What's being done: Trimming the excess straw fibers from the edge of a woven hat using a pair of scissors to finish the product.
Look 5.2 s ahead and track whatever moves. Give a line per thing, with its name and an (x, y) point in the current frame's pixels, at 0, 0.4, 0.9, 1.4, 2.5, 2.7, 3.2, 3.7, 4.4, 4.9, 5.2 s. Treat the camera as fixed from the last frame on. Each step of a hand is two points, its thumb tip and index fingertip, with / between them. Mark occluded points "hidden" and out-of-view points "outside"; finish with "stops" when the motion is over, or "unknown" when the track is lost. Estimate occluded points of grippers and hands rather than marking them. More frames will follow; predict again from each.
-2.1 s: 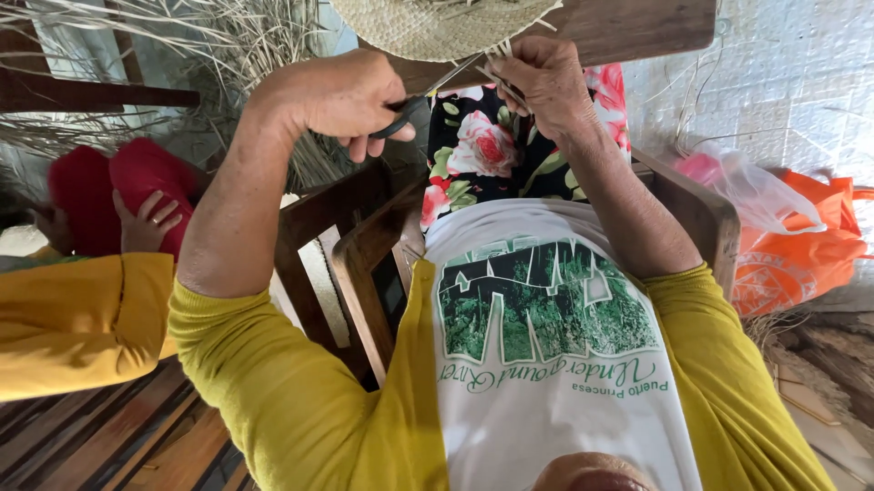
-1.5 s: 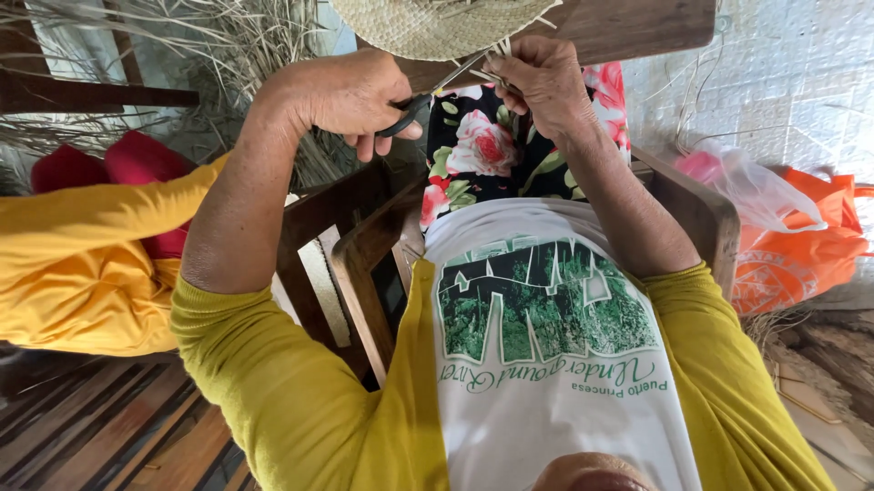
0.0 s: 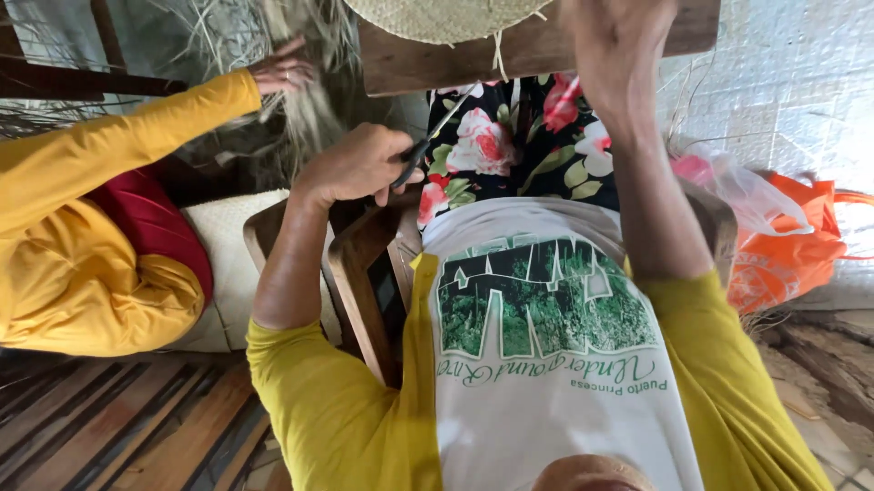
black-handled scissors: (425, 143) (443, 39) (467, 17) (455, 19) (437, 75) (441, 69) (442, 65) (439, 72) (439, 66) (452, 58) (451, 60)
left hand: (413, 169)/(406, 180) (455, 54)/(437, 21) (453, 39)/outside (463, 46)/(450, 11) (430, 113)/(403, 124) (431, 107)/(411, 116) (428, 104)/(418, 112) (426, 108)/(409, 118) (416, 91)/(402, 105) (438, 90)/(421, 99) (435, 89)/(423, 98)

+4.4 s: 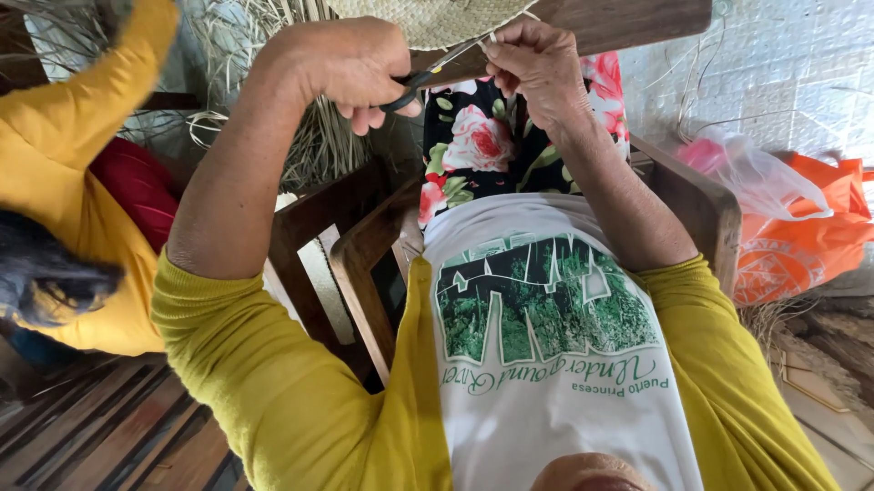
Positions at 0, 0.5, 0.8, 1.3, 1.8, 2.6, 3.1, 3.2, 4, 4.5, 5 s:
black-handled scissors: (426, 75) (439, 65) (440, 67) (429, 101) (426, 58) outside outside outside outside outside (419, 56)
woven straw hat: (437, 19) (446, 16) (444, 15) (436, 15) outside outside outside outside outside outside outside
left hand: (405, 102)/(392, 116) (427, 98)/(411, 108) (425, 97)/(414, 107) (423, 142)/(431, 116) (401, 92)/(404, 42) outside (472, 9)/outside (475, 15)/outside (479, 32)/outside (481, 21)/outside (435, 109)/(429, 65)
right hand: (485, 44)/(492, 54) (480, 53)/(484, 57) (485, 59)/(491, 69) outside/(572, 6) (522, 23)/(524, 22) (529, 2)/outside (516, 5)/(533, 35) (518, 12)/(522, 32) (510, 13)/(513, 26) (506, 26)/(506, 36) (507, 5)/(542, 28)

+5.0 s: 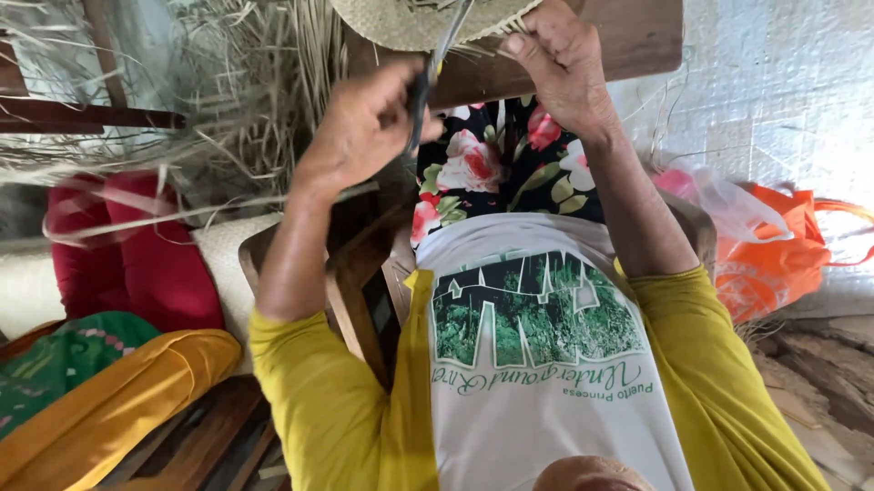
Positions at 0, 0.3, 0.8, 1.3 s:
black-handled scissors: (429, 76) (420, 114) (420, 86) (420, 79)
left hand: (441, 125)/(438, 84) (406, 164)/(389, 151) (404, 130)/(408, 121) (403, 120)/(413, 112)
right hand: (508, 36)/(539, 58) (509, 36)/(505, 56) (503, 41)/(504, 61) (498, 47)/(501, 68)

